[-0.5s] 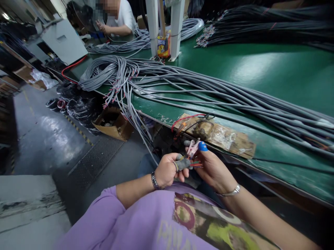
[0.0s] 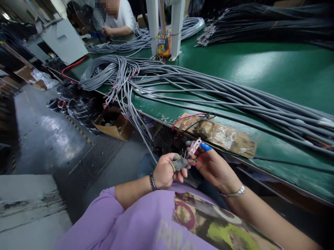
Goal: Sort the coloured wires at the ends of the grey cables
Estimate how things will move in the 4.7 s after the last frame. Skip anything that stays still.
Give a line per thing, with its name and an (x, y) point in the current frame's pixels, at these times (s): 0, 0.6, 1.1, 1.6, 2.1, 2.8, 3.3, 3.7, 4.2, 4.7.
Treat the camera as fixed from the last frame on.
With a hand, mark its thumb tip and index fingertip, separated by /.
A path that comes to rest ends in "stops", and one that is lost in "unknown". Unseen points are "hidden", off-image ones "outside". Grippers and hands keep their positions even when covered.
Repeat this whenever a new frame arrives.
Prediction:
left hand: (187, 159)/(183, 165) (188, 158)/(184, 164) (189, 158)/(184, 165) (189, 161)/(184, 167) (187, 158)/(185, 164) (189, 160)/(186, 167) (186, 160)/(183, 168) (195, 172)/(187, 173) (189, 162)/(186, 172) (191, 158)/(189, 168)
right hand: (200, 141)/(192, 146) (204, 140)/(194, 152) (202, 139)/(188, 146) (206, 139)/(190, 147) (201, 141)/(192, 145) (204, 140)/(193, 147) (195, 156)/(189, 158) (187, 160)/(187, 163) (198, 145)/(192, 152) (202, 142)/(190, 152)

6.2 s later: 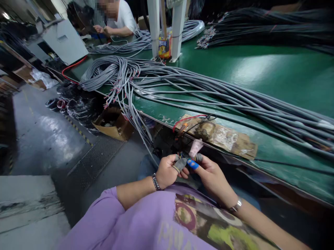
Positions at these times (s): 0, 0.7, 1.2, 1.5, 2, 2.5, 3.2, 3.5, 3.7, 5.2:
grey cable with coloured wire ends: (182, 160) (177, 161) (175, 160) (177, 161) (178, 163) (176, 162) (179, 164) (178, 163) (181, 163) (184, 162)
left hand: (188, 159)/(187, 167) (183, 160)/(181, 166) (180, 158)/(177, 165) (183, 159)/(179, 165) (186, 164)/(181, 170) (182, 160)/(179, 167) (187, 165)/(183, 171) (184, 164)/(181, 169) (185, 164)/(184, 169) (190, 161)/(187, 167)
right hand: (189, 161)/(189, 162) (190, 157)/(186, 161) (183, 163)/(184, 164) (185, 159)/(184, 161) (183, 161)/(184, 163) (190, 159)/(188, 161) (184, 161)/(185, 162) (201, 149)/(197, 154) (201, 145)/(193, 153) (202, 142)/(191, 148)

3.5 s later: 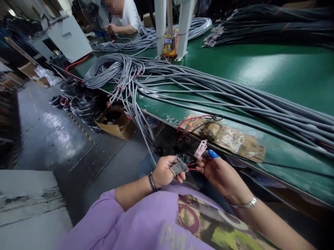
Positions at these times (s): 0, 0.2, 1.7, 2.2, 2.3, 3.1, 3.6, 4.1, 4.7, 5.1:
grey cable with coloured wire ends: (182, 164) (185, 163) (188, 162) (190, 162) (190, 162) (188, 160) (189, 159) (187, 163) (189, 168) (187, 165)
left hand: (188, 165)/(185, 170) (190, 164)/(188, 170) (195, 162)/(192, 168) (197, 161)/(192, 168) (196, 162)/(191, 169) (193, 157)/(189, 164) (194, 157)/(190, 164) (193, 163)/(189, 170) (200, 174)/(191, 176) (194, 167)/(188, 171)
right hand: (206, 150)/(201, 155) (207, 146)/(198, 154) (208, 143)/(195, 148) (210, 142)/(199, 150) (214, 141)/(199, 149) (206, 146)/(199, 153) (206, 144)/(198, 150) (212, 148)/(197, 153) (192, 165)/(192, 167) (201, 155)/(201, 158)

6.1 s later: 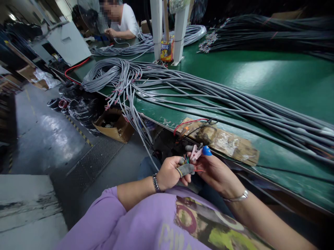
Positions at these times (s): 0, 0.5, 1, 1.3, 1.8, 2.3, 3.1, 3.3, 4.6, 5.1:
grey cable with coloured wire ends: (188, 165) (189, 165) (183, 164) (183, 164) (183, 165) (185, 168) (182, 165) (181, 164) (186, 165) (185, 167)
left hand: (196, 166)/(189, 172) (196, 166)/(188, 172) (190, 165)/(184, 170) (190, 166)/(185, 170) (191, 166)/(185, 171) (192, 170)/(187, 174) (190, 166)/(183, 172) (187, 165)/(182, 170) (192, 164)/(187, 170) (194, 171)/(186, 173)
right hand: (203, 146)/(193, 155) (205, 145)/(192, 152) (204, 147)/(191, 153) (200, 151)/(189, 159) (192, 168)/(192, 170) (193, 163)/(191, 167) (194, 163)/(193, 165) (199, 162)/(195, 164) (207, 143)/(192, 150) (193, 165)/(193, 168)

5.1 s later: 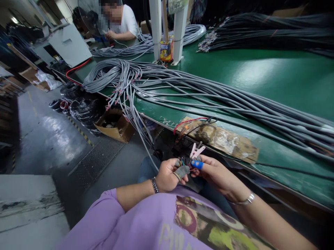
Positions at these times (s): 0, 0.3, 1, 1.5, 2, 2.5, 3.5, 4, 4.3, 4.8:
grey cable with coloured wire ends: (184, 165) (186, 169) (189, 164) (186, 164) (184, 166) (179, 161) (182, 164) (185, 167) (181, 164) (185, 161)
left hand: (193, 169)/(186, 172) (196, 174)/(189, 177) (197, 163)/(192, 170) (195, 165)/(189, 171) (193, 171)/(186, 174) (184, 160)/(181, 165) (188, 164)/(185, 171) (191, 169)/(188, 174) (185, 163)/(183, 170) (191, 160)/(187, 167)
right hand: (192, 163)/(193, 166) (191, 162)/(194, 166) (202, 146)/(193, 155) (210, 147)/(195, 155) (189, 164)/(188, 166) (194, 162)/(194, 166) (191, 165)/(190, 166) (189, 165)/(191, 169) (203, 151)/(194, 159) (204, 147)/(192, 157)

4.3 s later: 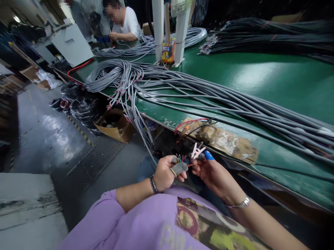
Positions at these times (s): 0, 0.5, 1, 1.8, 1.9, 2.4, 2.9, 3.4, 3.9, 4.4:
left hand: (187, 163)/(184, 169) (193, 160)/(188, 167) (196, 161)/(189, 166) (188, 163)/(181, 169) (190, 165)/(183, 169) (185, 161)/(181, 168) (187, 163)/(183, 169) (185, 160)/(181, 166) (188, 162)/(182, 169) (196, 165)/(187, 168)
right hand: (204, 151)/(195, 159) (205, 147)/(193, 157) (204, 144)/(193, 152) (192, 167)/(189, 165) (189, 166)/(188, 164) (187, 165)/(188, 167) (187, 162)/(188, 164) (189, 164)/(188, 165) (189, 166)/(190, 162) (201, 149)/(198, 159)

